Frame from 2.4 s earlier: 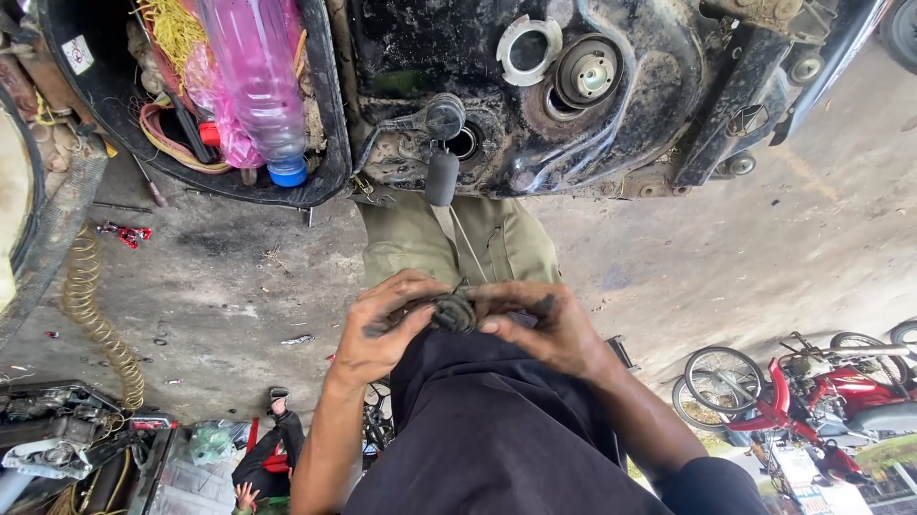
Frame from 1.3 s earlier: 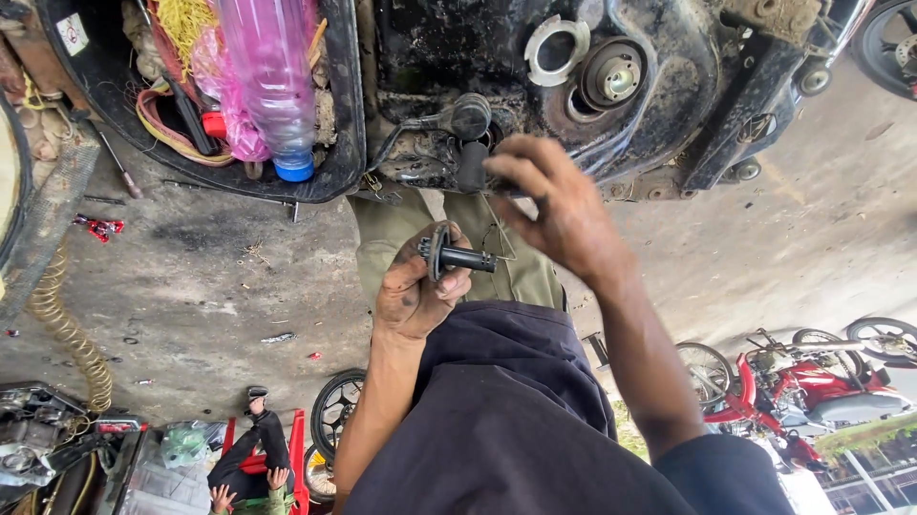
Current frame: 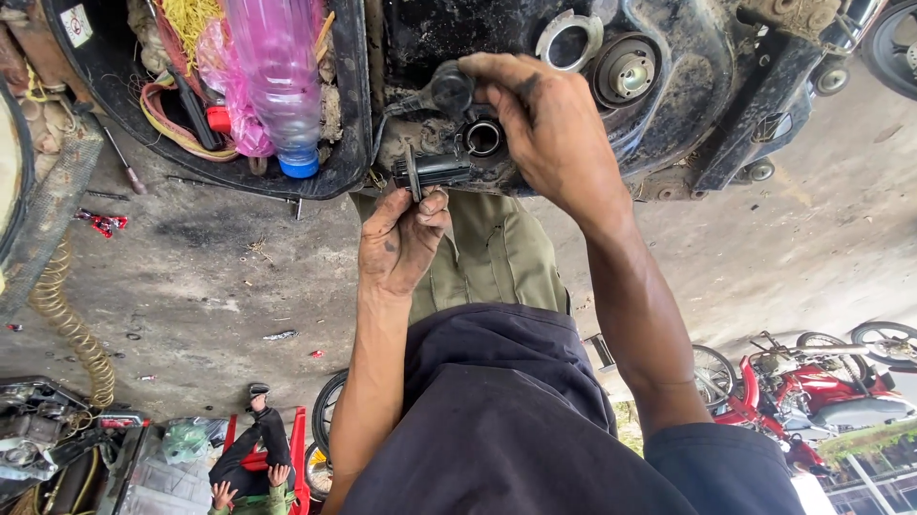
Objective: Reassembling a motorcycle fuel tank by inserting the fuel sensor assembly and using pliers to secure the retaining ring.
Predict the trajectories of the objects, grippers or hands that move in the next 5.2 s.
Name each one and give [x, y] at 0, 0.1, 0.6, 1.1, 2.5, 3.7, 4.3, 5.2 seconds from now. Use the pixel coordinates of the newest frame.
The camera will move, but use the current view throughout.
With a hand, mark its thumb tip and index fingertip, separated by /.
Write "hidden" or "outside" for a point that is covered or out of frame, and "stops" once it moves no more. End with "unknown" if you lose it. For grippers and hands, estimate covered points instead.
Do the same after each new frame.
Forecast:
fuel level sensor with float arm: [420, 172] [428, 178] [466, 170] [482, 158] [487, 141] [475, 140] [480, 141] [485, 138]
round black rubber connector cap with cable: [451, 90] [445, 85] [448, 74] [457, 73] [470, 96] [444, 80] [473, 99] [402, 37]
left hand: [406, 195]/[407, 190] [415, 194]/[423, 162] [454, 170]/[451, 144] [470, 155]/[471, 134] [470, 141]/[472, 128] [410, 107]/[413, 106] [466, 146]/[470, 132] [441, 116]/[417, 66]
right hand: [493, 85]/[461, 61] [491, 76]/[453, 54] [500, 77]/[471, 48] [509, 76]/[481, 48] [494, 158]/[498, 133] [475, 152]/[477, 127] [488, 158]/[492, 124] [516, 148]/[530, 112]

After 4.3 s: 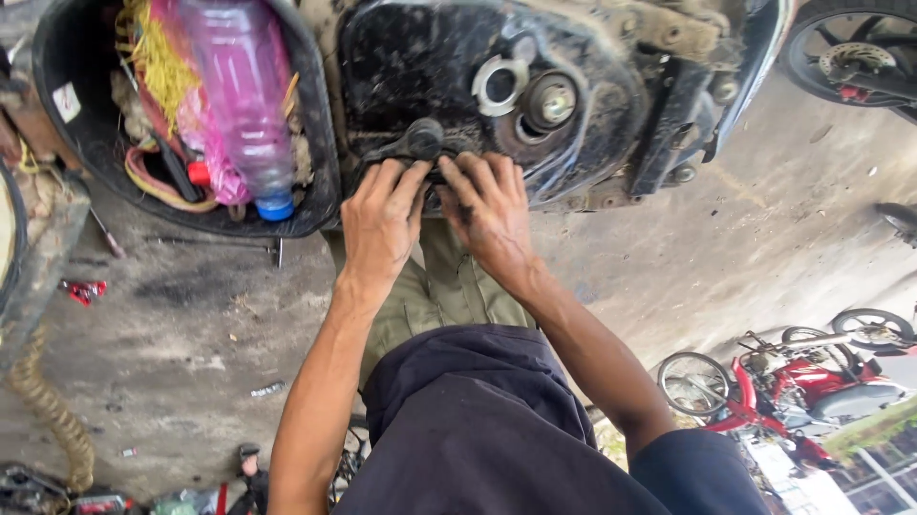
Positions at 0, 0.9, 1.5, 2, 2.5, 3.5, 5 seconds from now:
metal retaining ring: [500, 84] [500, 84] [517, 130] [502, 194] [459, 177] [438, 174] [440, 170]
round black rubber connector cap with cable: [424, 139] [357, 94] [421, 137] stops
left hand: [423, 180]/[425, 167] [396, 156]/[370, 117] [414, 180]/[399, 141] [451, 183]/[447, 162] [436, 188]/[439, 163] [434, 197]/[418, 163] [419, 187]/[424, 172]
right hand: [443, 188]/[443, 159] [467, 177]/[473, 145] [497, 162]/[515, 126] [522, 202]/[532, 180] [483, 178]/[489, 161] [455, 167]/[455, 153] [450, 184]/[452, 160]

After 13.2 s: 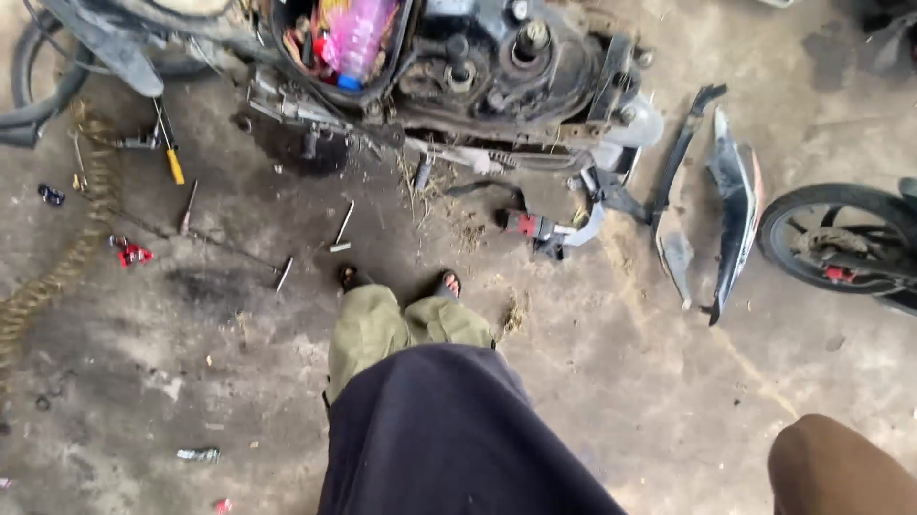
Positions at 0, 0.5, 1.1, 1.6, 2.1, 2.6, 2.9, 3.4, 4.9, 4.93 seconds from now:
metal retaining ring: [458, 82] [458, 82] [458, 82] [458, 82] [458, 82] [458, 82] [458, 82] [454, 75] [475, 56] [475, 57]
green-handled needle-nose pliers: hidden hidden [353, 154] [379, 81] [426, 93] [439, 50] [450, 37] [439, 59] [464, 37] [463, 38]
round black rubber connector cap with cable: [457, 50] [457, 50] [457, 50] [430, 16] [452, 43] stops

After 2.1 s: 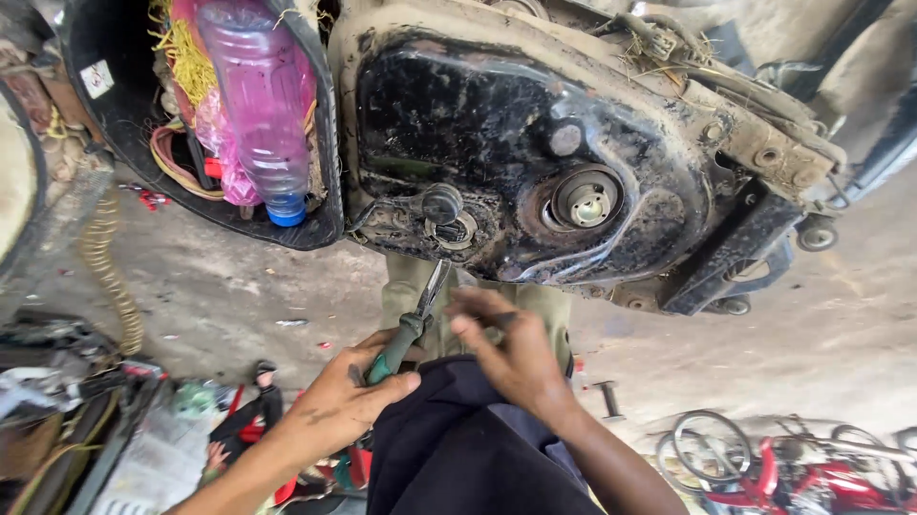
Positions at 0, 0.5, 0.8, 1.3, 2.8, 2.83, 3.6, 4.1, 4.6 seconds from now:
metal retaining ring: [454, 230] [454, 230] [454, 230] [458, 222] [493, 227] [492, 227] [483, 232] [488, 227] [465, 234]
green-handled needle-nose pliers: [408, 328] [416, 290] [432, 279] [421, 269] [458, 258] [456, 257] [447, 264] [457, 257] [441, 264]
left hand: [419, 374]/[430, 362] [431, 344]/[413, 361] [457, 332]/[423, 353] [473, 300]/[405, 305] [473, 298]/[457, 322] [472, 300]/[459, 321] [442, 307]/[424, 309] [450, 301]/[423, 323] [348, 319]/[355, 268]
right hand: [456, 323]/[451, 305] [425, 289]/[386, 272] [437, 277]/[385, 280] [434, 276]/[389, 284] [470, 267]/[392, 292] [468, 267]/[393, 291] [464, 260]/[382, 275] [460, 242]/[410, 240] [445, 258]/[414, 243]

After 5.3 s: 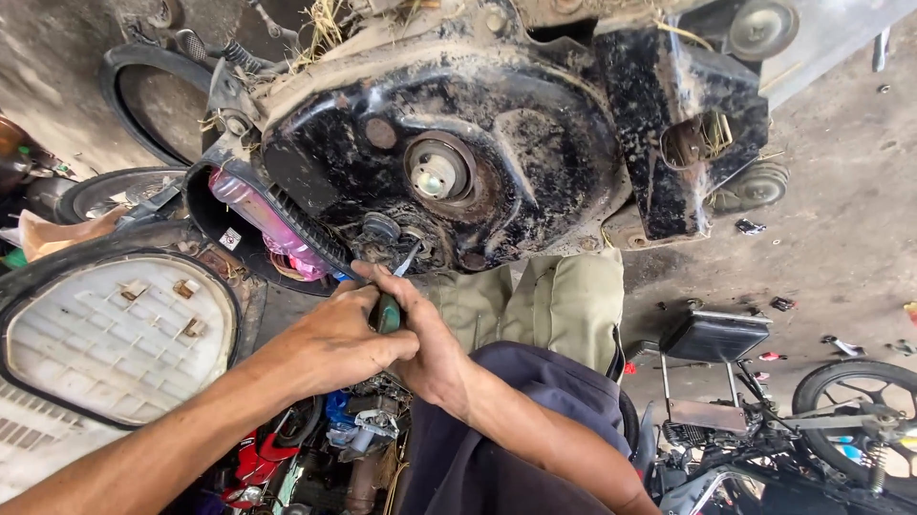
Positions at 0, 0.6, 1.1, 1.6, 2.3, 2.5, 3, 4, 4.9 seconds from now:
metal retaining ring: [410, 243] [408, 240] [407, 244] [407, 243] [393, 246] [389, 246] [379, 248] stops
green-handled needle-nose pliers: [390, 298] [386, 293] [391, 302] [395, 301] [277, 320] [242, 343] [273, 303] [314, 406] [411, 323]
round black rubber connector cap with cable: [380, 229] [380, 229] [380, 229] [380, 229] [371, 232] [353, 224] [322, 249] [296, 201] [387, 204]
left hand: [430, 342]/[387, 301] [413, 328]/[397, 315] [408, 335]/[388, 332] [405, 332]/[385, 326] [296, 366]/[289, 353] [272, 378]/[242, 343] [282, 306]/[277, 299] [318, 419]/[314, 356] [398, 395]/[405, 362]
right hand: [374, 276]/[353, 259] [355, 268]/[328, 274] [363, 277]/[343, 289] [378, 293]/[346, 295] [374, 267]/[367, 234] [347, 253]/[326, 222] [277, 257]/[275, 232] [271, 234]/[269, 220] [393, 309]/[454, 269]

